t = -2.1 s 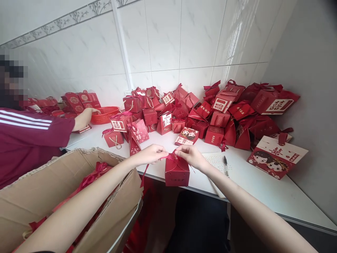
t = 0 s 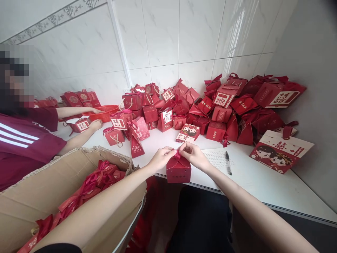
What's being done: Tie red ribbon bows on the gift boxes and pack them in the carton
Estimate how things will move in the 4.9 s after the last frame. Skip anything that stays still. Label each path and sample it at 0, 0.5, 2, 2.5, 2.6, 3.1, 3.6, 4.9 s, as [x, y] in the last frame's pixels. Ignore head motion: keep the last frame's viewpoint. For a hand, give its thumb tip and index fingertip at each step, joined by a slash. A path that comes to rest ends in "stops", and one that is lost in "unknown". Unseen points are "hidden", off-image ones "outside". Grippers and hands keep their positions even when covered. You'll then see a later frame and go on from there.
left hand: [176, 150]/[179, 158] [175, 148]/[176, 157] [168, 165]/[169, 166] [168, 166]/[169, 168] [169, 166]/[169, 168] [171, 163]/[168, 165] [169, 162]/[164, 165] [167, 158]/[171, 158]
right hand: [179, 151]/[181, 152] [180, 153]/[179, 156] [169, 156]/[164, 156] [167, 152]/[164, 155] [166, 149]/[164, 152] [173, 143]/[176, 143] [185, 161]/[181, 163] [170, 152]/[168, 154]

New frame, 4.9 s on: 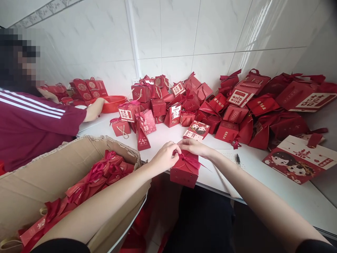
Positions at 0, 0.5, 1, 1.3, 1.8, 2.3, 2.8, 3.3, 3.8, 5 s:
small red gift box with ribbon: [184, 169] [184, 167] [187, 163] [187, 162] [187, 159] [188, 160] [187, 158] [189, 158] [185, 158] [198, 160]
left hand: [175, 154]/[179, 155] [180, 155]/[184, 157] [186, 156]/[184, 159] [184, 155]/[184, 158] [180, 155]/[173, 159] [180, 156]/[172, 161] [178, 158]/[174, 162] [179, 160]/[173, 162] [188, 154]/[185, 149] [197, 159]/[196, 159]
right hand: [178, 149]/[176, 150] [179, 144]/[181, 146] [203, 147]/[201, 161] [199, 150]/[202, 161] [191, 137]/[193, 143] [193, 137]/[195, 138] [195, 158]/[190, 159] [201, 149]/[198, 154] [196, 150]/[197, 149] [191, 177]/[195, 188]

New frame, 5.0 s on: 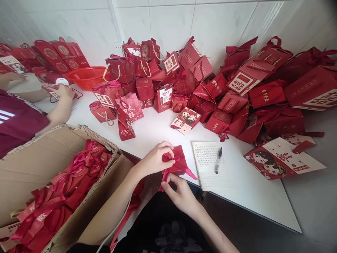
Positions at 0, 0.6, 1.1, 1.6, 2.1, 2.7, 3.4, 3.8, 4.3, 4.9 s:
left hand: [173, 161]/[173, 160] [174, 161]/[173, 162] [174, 162]/[173, 163] [174, 162]/[172, 162] [168, 154]/[163, 158] [162, 157]/[162, 163] [162, 153]/[161, 161] [165, 154]/[161, 162] [165, 154]/[161, 163] [168, 156]/[177, 159]
right hand: [162, 181]/[165, 190] [170, 186]/[176, 196] [189, 168]/[195, 181] [199, 181]/[205, 190] [176, 153]/[181, 161] [181, 154]/[183, 161] [185, 152]/[187, 161] [182, 155]/[188, 163] [184, 157]/[190, 158] [171, 174]/[168, 172]

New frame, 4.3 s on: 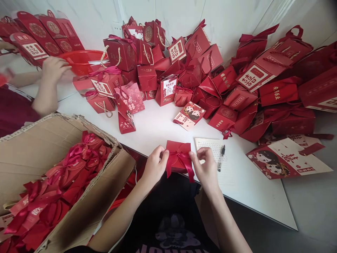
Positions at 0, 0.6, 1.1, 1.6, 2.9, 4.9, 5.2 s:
small red gift box with ribbon: [178, 157] [181, 157] [181, 157] [181, 157] [193, 160] [191, 154] [196, 156]
left hand: [168, 150]/[164, 159] [171, 152]/[181, 155] [175, 152]/[182, 156] [180, 156]/[181, 157] [192, 157]/[191, 151] [180, 149]/[176, 155] [184, 149]/[190, 150]
right hand: [189, 154]/[195, 155] [175, 171]/[172, 168] [177, 170]/[173, 172] [175, 172]/[172, 174] [204, 154]/[207, 168] unknown

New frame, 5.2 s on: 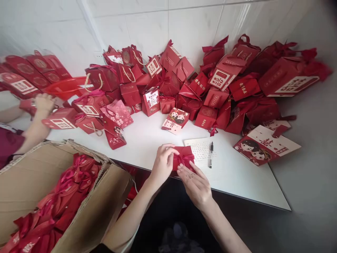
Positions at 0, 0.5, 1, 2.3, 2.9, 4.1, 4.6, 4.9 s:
small red gift box with ribbon: [182, 158] [182, 160] [181, 161] [186, 158] [173, 163] outside hidden hidden
left hand: [171, 153]/[177, 154] [179, 158]/[181, 158] [178, 166]/[181, 154] [175, 158]/[173, 159] [171, 182]/[164, 135] outside unknown
right hand: [184, 176]/[177, 170] [177, 186]/[170, 184] [192, 178]/[199, 154] [186, 168]/[205, 144] [183, 188]/[204, 133] unknown

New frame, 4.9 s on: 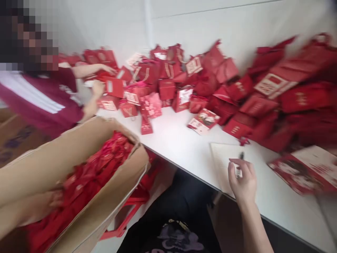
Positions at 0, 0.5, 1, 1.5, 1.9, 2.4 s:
black and clear pen: [241, 161] [241, 163] [259, 168] [263, 172] [262, 171] [270, 171]
right hand: [230, 163]/[228, 162] [243, 159]/[244, 150] [253, 154]/[248, 159] [237, 158]/[246, 168] [238, 161]/[247, 169] [244, 160]/[254, 169]

